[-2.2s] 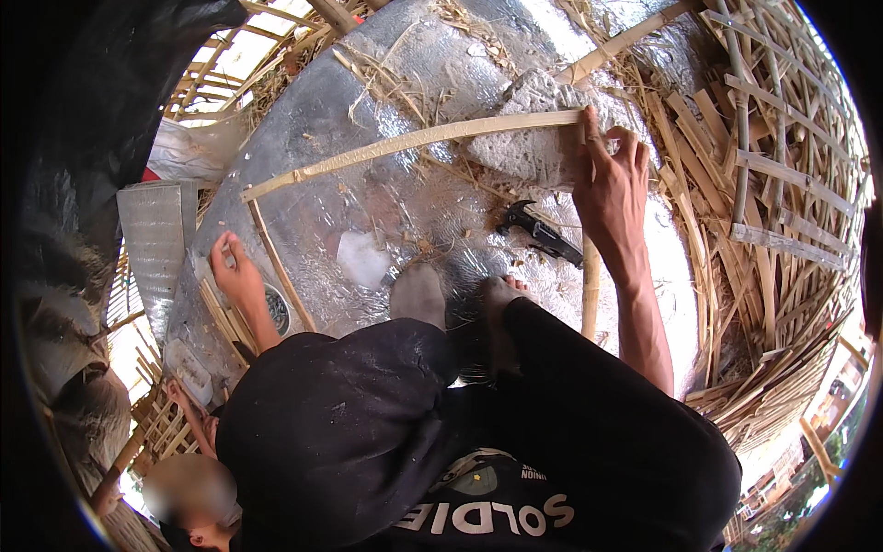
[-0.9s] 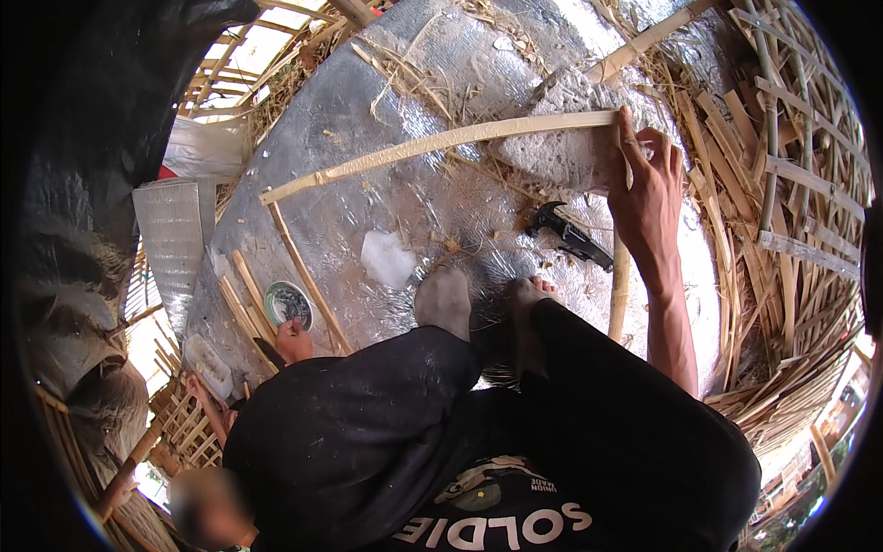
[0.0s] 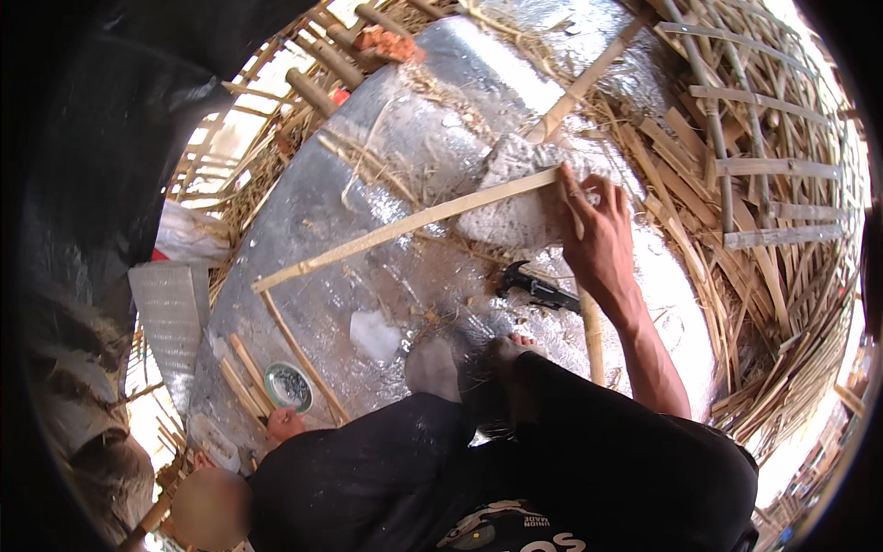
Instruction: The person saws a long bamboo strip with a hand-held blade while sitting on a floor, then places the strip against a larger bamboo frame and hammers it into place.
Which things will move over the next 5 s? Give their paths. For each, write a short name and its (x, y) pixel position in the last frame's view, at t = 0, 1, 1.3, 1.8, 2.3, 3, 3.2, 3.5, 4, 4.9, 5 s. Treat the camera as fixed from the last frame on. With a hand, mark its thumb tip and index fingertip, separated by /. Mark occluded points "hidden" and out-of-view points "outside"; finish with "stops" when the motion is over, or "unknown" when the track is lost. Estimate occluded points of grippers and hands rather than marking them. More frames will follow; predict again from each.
black claw hammer: (535, 287) (535, 287) (535, 287) (535, 287) (535, 287) (535, 287) (535, 287) (540, 287) (603, 304) (716, 244) (663, 213)
left hand: (290, 409)/(287, 411) (558, 167)/(556, 157) (559, 168)/(557, 154) (550, 165)/(547, 149) (551, 166)/(542, 151) (562, 172)/(554, 156) (563, 173)/(553, 153) (563, 169)/(551, 149) (556, 166)/(543, 146) (566, 169)/(552, 149) (554, 170)/(538, 150)
right hand: (566, 208)/(563, 168) (590, 194)/(564, 172) (591, 194)/(565, 174) (590, 194)/(562, 169) (586, 191)/(561, 168) (604, 265)/(609, 236) (565, 322)/(569, 282) (567, 311)/(572, 289) (613, 318)/(623, 304) (696, 280)/(707, 256) (646, 252)/(660, 226)

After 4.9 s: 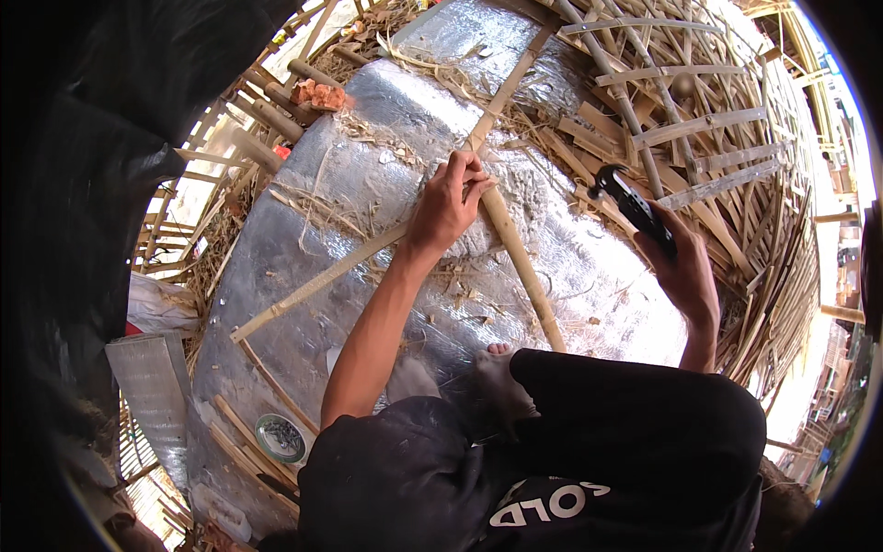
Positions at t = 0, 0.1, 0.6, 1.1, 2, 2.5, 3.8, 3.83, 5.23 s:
black claw hammer: (633, 207) (575, 195) (594, 183) (685, 223) (705, 232) (680, 229) hidden hidden (561, 180)
left hand: (488, 183)/(472, 168) (478, 186)/(460, 172) (482, 187)/(463, 171) (471, 185)/(457, 171) (477, 186)/(459, 169) (482, 182)/(464, 165) (451, 172)/(431, 158) (447, 167)/(427, 153) (487, 186)/(471, 163)
right hand: (629, 247)/(635, 223) (575, 235)/(584, 209) (570, 224)/(580, 195) (659, 196)/(660, 184) (669, 217)/(683, 201) (665, 231)/(663, 203) (374, 430)/(346, 407) (374, 439)/(346, 416) (565, 173)/(552, 184)

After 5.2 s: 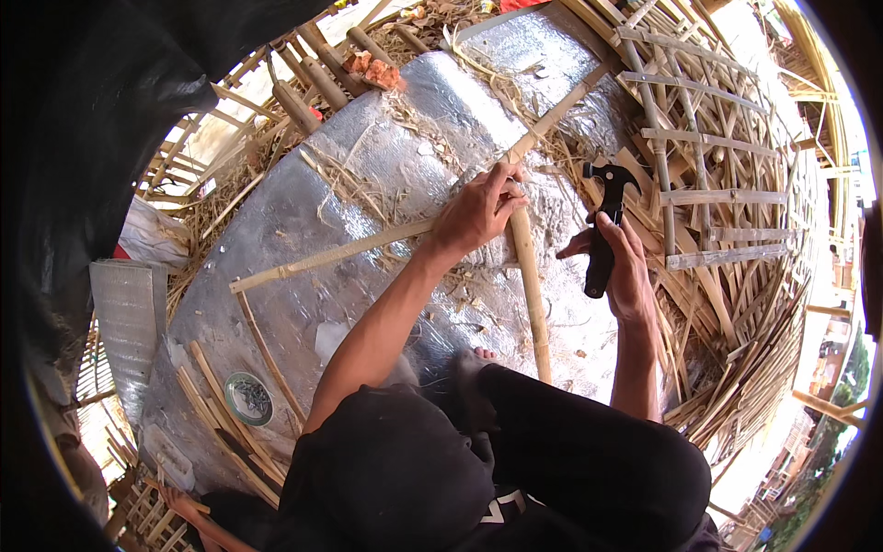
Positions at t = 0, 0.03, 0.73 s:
black claw hammer: (606, 221) (603, 224) (554, 220)
right hand: (603, 213)/(587, 220) (601, 218)/(585, 223) (554, 235)/(553, 246)

